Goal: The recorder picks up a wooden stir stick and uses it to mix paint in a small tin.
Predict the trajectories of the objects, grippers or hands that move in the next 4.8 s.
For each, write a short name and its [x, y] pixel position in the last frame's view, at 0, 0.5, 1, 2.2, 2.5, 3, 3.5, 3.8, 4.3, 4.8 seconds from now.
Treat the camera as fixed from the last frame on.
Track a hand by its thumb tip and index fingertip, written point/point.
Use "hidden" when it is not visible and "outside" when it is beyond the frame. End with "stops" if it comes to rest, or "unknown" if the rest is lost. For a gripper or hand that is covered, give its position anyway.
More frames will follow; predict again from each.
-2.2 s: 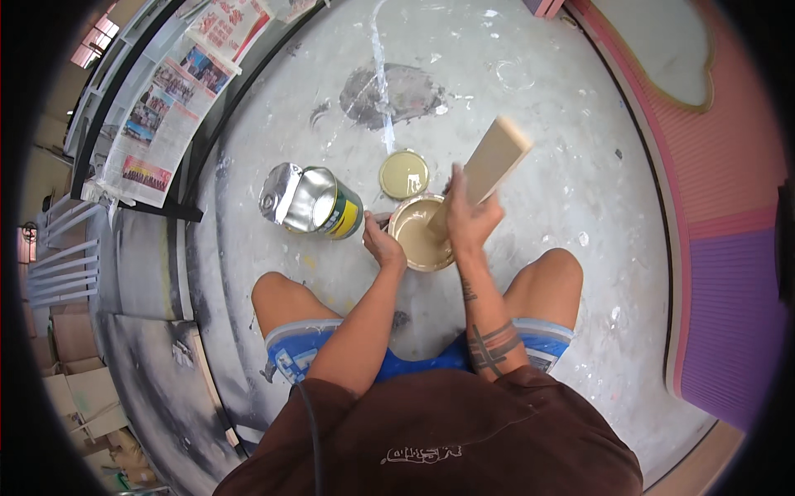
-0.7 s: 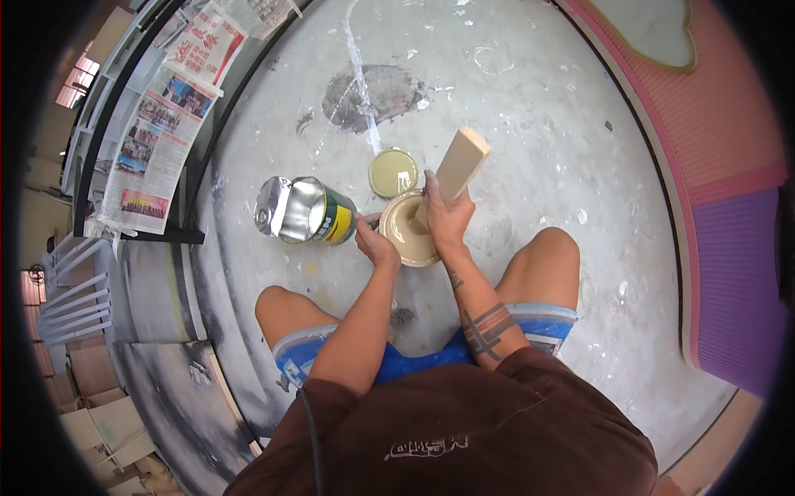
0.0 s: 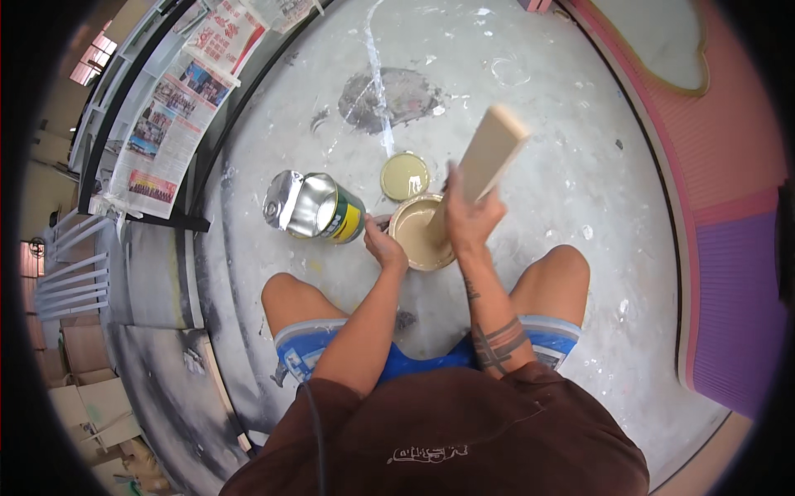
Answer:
flat wooden stir stick: [478, 170] [484, 189] [488, 167] [497, 177] [484, 189] [501, 185] [481, 193] [479, 192] [497, 175] [478, 188]
left hand: [364, 212]/[391, 214] [372, 209]/[398, 212] [364, 211]/[390, 214] [368, 210]/[394, 213] [370, 212]/[396, 214] [381, 207]/[405, 211] stops
right hand: [453, 167]/[466, 164] [466, 178]/[471, 180] [459, 158]/[476, 151] [451, 167]/[451, 179] [470, 175]/[466, 183] [496, 164]/[489, 169] [468, 177]/[469, 184] [470, 170]/[468, 176] [485, 158]/[478, 169] [465, 175]/[463, 181]

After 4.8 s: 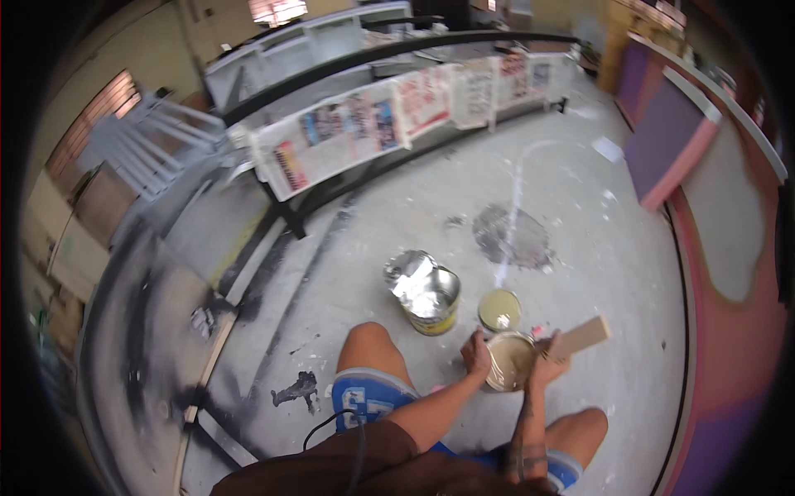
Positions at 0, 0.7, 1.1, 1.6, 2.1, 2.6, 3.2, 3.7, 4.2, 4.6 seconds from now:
flat wooden stir stick: [565, 345] [570, 341] [585, 347] [564, 342] [588, 336] [565, 340] [567, 347] [585, 338] [569, 348] [573, 338]
right hand: [562, 332]/[556, 335] [573, 327]/[562, 331] [589, 331]/[575, 337] [567, 328]/[562, 333] [576, 322]/[572, 325] [562, 327]/[559, 333] [563, 329]/[561, 334] [577, 319]/[571, 325] [569, 330]/[565, 335] [565, 323]/[558, 331]

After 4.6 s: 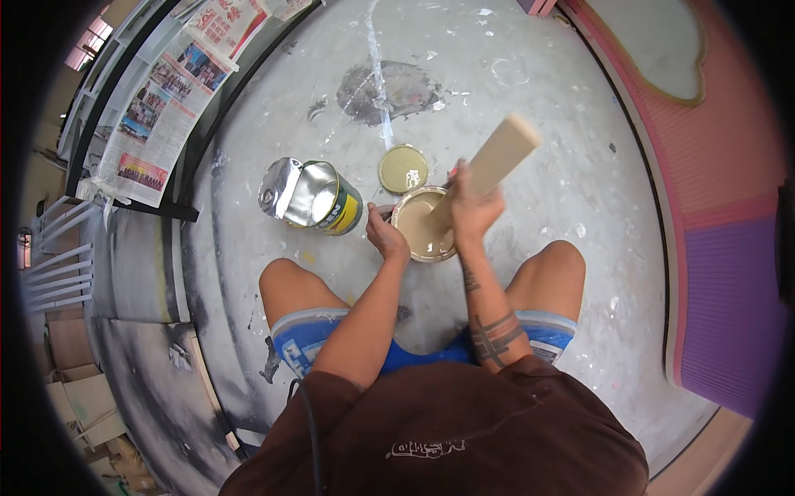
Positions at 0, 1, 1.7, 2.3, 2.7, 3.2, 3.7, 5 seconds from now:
flat wooden stir stick: [484, 171] [475, 178] [489, 170] [481, 181] [475, 174] [507, 164] [469, 167] [476, 172]
right hand: [464, 159]/[463, 170] [457, 164]/[460, 173] [471, 159]/[473, 162] [467, 163]/[465, 173] [463, 164]/[466, 170] [477, 154]/[478, 160] [457, 162]/[462, 166] [457, 163]/[459, 168]

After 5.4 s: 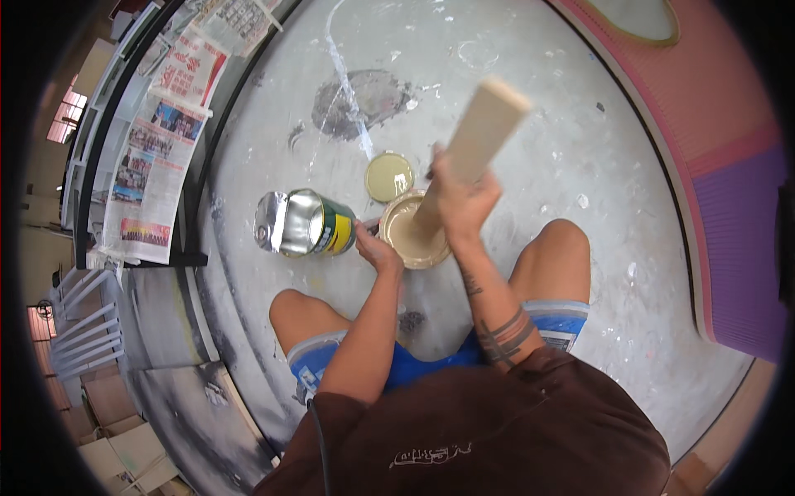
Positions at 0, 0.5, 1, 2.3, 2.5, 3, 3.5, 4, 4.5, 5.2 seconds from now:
flat wooden stir stick: [468, 154] [470, 178] [469, 156] [451, 164] [470, 181] [472, 154] [474, 182] [488, 158] [447, 181] [466, 182]
right hand: [442, 153]/[444, 162] [443, 170]/[450, 169] [438, 160]/[445, 159] [438, 160]/[440, 165] [448, 169]/[451, 174] [438, 159]/[441, 165] [445, 172]/[450, 174] [443, 158]/[450, 160] [427, 177]/[432, 186] [440, 168]/[441, 180]

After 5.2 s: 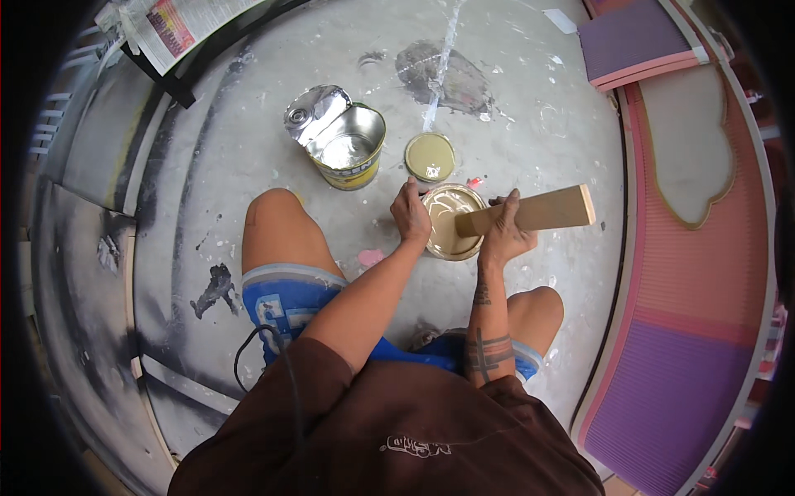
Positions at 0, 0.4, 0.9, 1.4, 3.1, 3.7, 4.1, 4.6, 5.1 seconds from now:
flat wooden stir stick: [524, 213] [503, 207] [511, 206] [517, 210] [494, 210] [500, 207] [499, 211] stops
right hand: [515, 189]/[503, 197] [481, 189]/[475, 194] [489, 188]/[481, 190] [488, 194]/[484, 195] [466, 198]/[469, 196] [470, 203]/[477, 195] [468, 201]/[475, 196] [462, 208]/[470, 198] [467, 205]/[470, 203]

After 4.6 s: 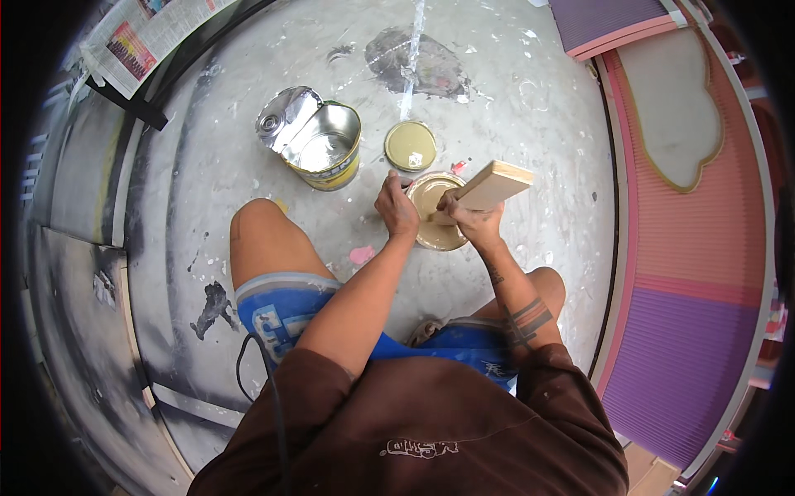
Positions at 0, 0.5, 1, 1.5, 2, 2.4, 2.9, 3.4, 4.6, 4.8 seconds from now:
flat wooden stir stick: [481, 193] [481, 193] [489, 183] [487, 179] [481, 186] [485, 189] [476, 180] [497, 187] [504, 193] [507, 195]
left hand: [390, 169]/[407, 183] [390, 169]/[407, 183] [389, 169]/[407, 183] [388, 170]/[402, 181] [390, 169]/[408, 183] [390, 168]/[407, 181] [390, 168]/[407, 182] [394, 169]/[409, 177] [432, 240]/[429, 194] [419, 257]/[416, 212]
right hand: [448, 196]/[456, 184] [453, 192]/[456, 189] [455, 187]/[462, 184] [452, 183]/[455, 183] [450, 187]/[454, 186] [448, 185]/[466, 169] [448, 174]/[454, 171] [467, 179]/[469, 182] [476, 185]/[476, 189] [482, 184]/[479, 191]

